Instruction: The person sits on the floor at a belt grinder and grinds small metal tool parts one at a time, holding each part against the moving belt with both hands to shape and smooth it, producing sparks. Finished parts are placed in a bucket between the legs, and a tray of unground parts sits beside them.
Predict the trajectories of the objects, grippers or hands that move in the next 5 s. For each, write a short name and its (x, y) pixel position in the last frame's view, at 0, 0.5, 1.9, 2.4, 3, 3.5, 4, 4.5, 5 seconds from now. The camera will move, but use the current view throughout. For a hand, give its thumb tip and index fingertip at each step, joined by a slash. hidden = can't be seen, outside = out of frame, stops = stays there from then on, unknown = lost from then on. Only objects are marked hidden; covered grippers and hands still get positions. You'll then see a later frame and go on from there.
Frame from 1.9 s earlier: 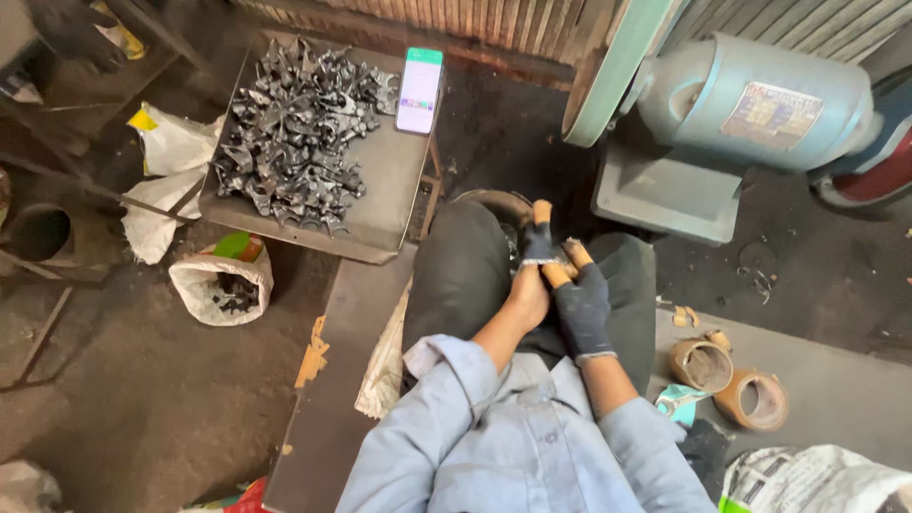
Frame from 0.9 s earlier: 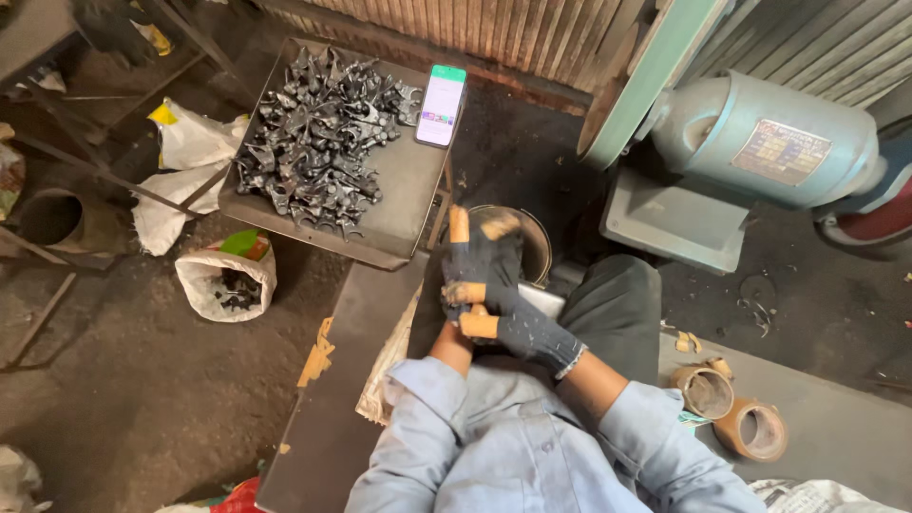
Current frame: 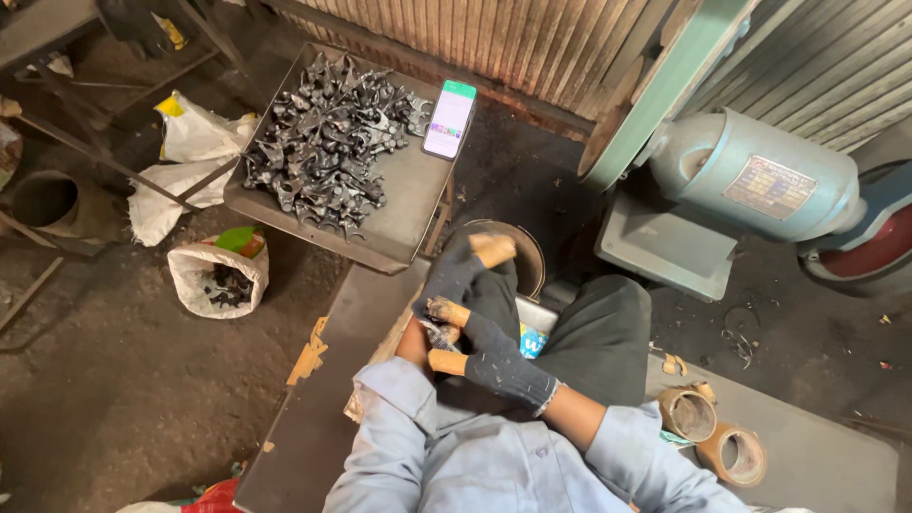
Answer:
left hand: (486, 260)/(490, 262) (402, 189)/(424, 180) (556, 434)/(556, 380) (523, 366)/(492, 275) (529, 368)/(529, 281) (547, 393)/(576, 363) (534, 412)/(558, 353) (534, 381)/(556, 342) (516, 381)/(548, 327)
right hand: (440, 359)/(435, 311) (469, 291)/(463, 275) (510, 349)/(475, 309) (539, 328)/(532, 276) (504, 388)/(491, 356) (501, 433)/(508, 416) (516, 429)/(513, 409) (511, 412)/(507, 386) (500, 406)/(470, 393)

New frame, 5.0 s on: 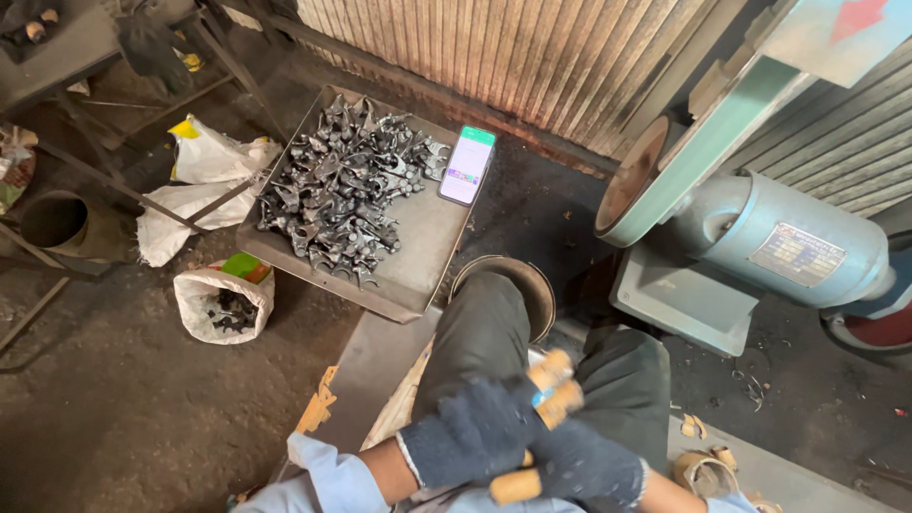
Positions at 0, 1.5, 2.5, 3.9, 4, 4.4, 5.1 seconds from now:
left hand: (534, 451)/(568, 394) (563, 455)/(587, 378) outside/(621, 451) (543, 400)/(558, 339) (548, 391)/(540, 321) (515, 276)/(508, 262) (430, 157)/(429, 158)
right hand: (518, 480)/(485, 460) (551, 411)/(543, 365) (460, 502)/(419, 465) (531, 425)/(533, 403) (532, 429)/(534, 402) (532, 340)/(547, 317) (524, 372)/(530, 355)

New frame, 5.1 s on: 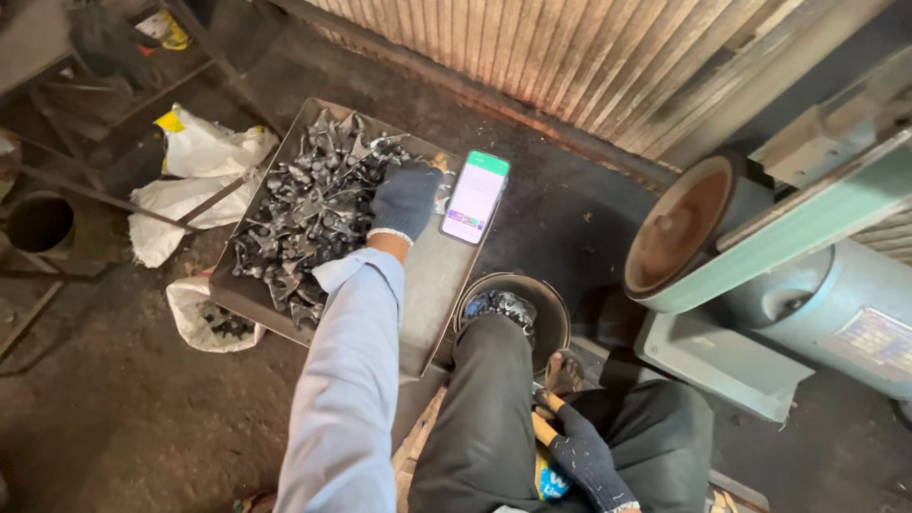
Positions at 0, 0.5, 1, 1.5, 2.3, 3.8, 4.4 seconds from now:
small forked metal part: (432, 168) (424, 210) (582, 383) (597, 297) (639, 324) (607, 306) (609, 298)
left hand: (432, 177)/(431, 176) (427, 237)/(429, 208) (586, 397)/(574, 386) (587, 308)/(572, 310) (635, 342)/(640, 336) (610, 328)/(606, 316) (600, 305)/(606, 302)
right hand: (534, 424)/(541, 399) (551, 405)/(554, 383) (569, 402)/(574, 375) (591, 309)/(582, 297) (657, 333)/(656, 318) (619, 309)/(601, 307) (614, 309)/(599, 303)

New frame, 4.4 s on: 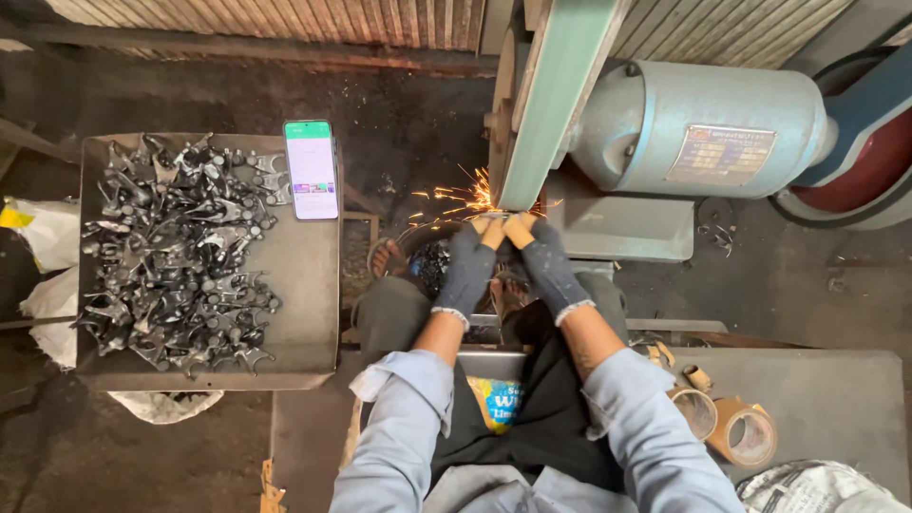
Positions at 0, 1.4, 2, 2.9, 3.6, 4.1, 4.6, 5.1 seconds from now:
small forked metal part: (503, 214) (523, 253) (513, 266) (516, 262) (503, 228) (505, 247) (530, 236) (545, 226)
left hand: (497, 224)/(504, 219) (505, 280)/(514, 243) (510, 288)/(506, 254) (523, 295)/(531, 258) (505, 235)/(514, 236) (516, 285)/(511, 247) (521, 258)/(525, 267) (497, 249)/(482, 224)
right hand: (509, 222)/(497, 222) (511, 280)/(524, 240) (513, 273)/(496, 271) (528, 277)/(508, 257) (495, 245)/(490, 231) (507, 253)/(494, 254) (533, 237)/(518, 233) (566, 221)/(550, 226)

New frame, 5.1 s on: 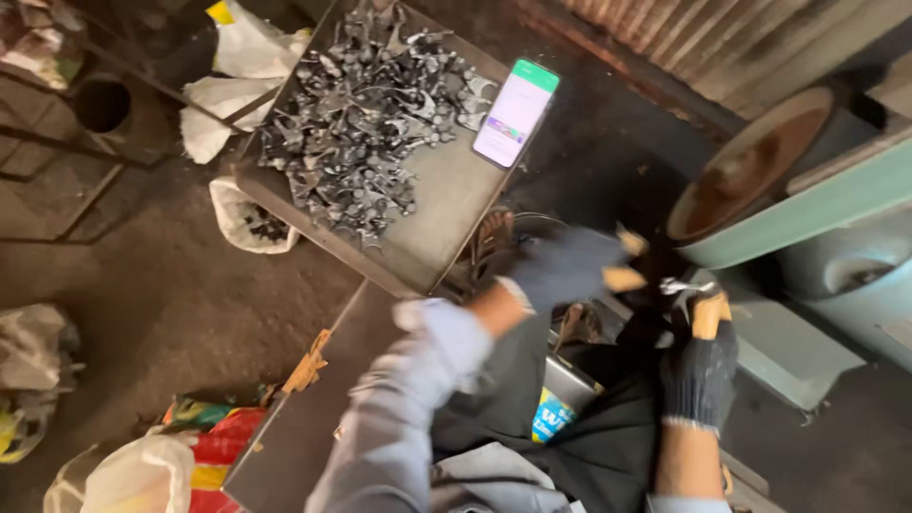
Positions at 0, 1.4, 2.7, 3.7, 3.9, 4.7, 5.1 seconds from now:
small forked metal part: hidden (629, 248) (626, 246) (629, 247) (657, 266) (640, 262) (638, 295)
left hand: (626, 279)/(623, 248) (629, 261)/(624, 260) (601, 271)/(604, 261) (624, 250)/(622, 249) (654, 275)/(651, 272) (638, 275)/(644, 274) (622, 322)/(642, 276)
right hand: (713, 296)/(691, 290) (646, 257)/(623, 251) (642, 250)/(627, 254) (635, 255)/(619, 259) (673, 283)/(657, 271) (630, 269)/(622, 259) (618, 313)/(626, 294)

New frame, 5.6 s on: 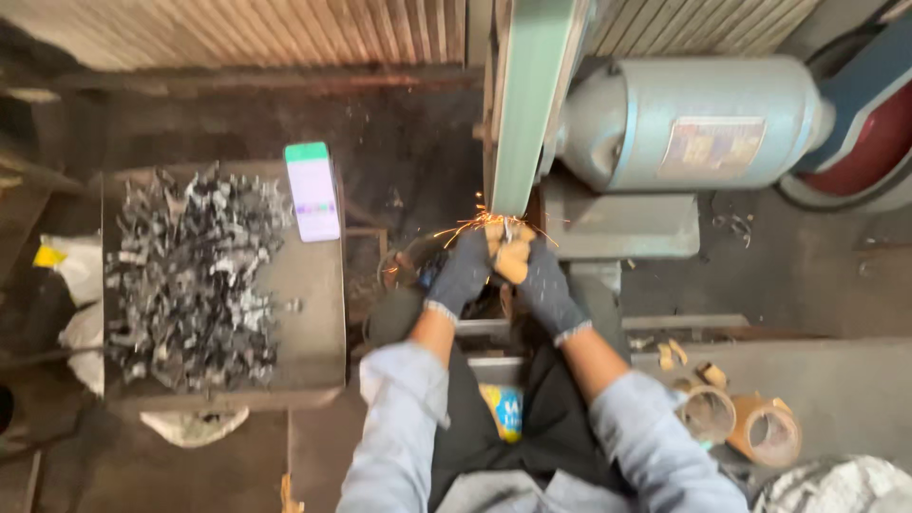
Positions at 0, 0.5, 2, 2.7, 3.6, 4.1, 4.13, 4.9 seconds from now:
small forked metal part: (274, 306) (274, 306) (312, 285) (499, 225) (541, 219) (517, 248) (515, 243) (506, 225)
left hand: (511, 232)/(523, 233) (523, 293)/(523, 250) (336, 290)/(340, 279) (502, 246)/(494, 244) (554, 227)/(558, 216) (518, 261)/(515, 252) (516, 259)/(514, 250) (509, 255)/(509, 244)
right hand: (502, 260)/(498, 244) (507, 260)/(496, 268) (466, 333)/(464, 310) (492, 261)/(492, 237) (560, 223)/(555, 212) (525, 248)/(530, 232) (523, 244)/(523, 234) (518, 228)/(518, 235)

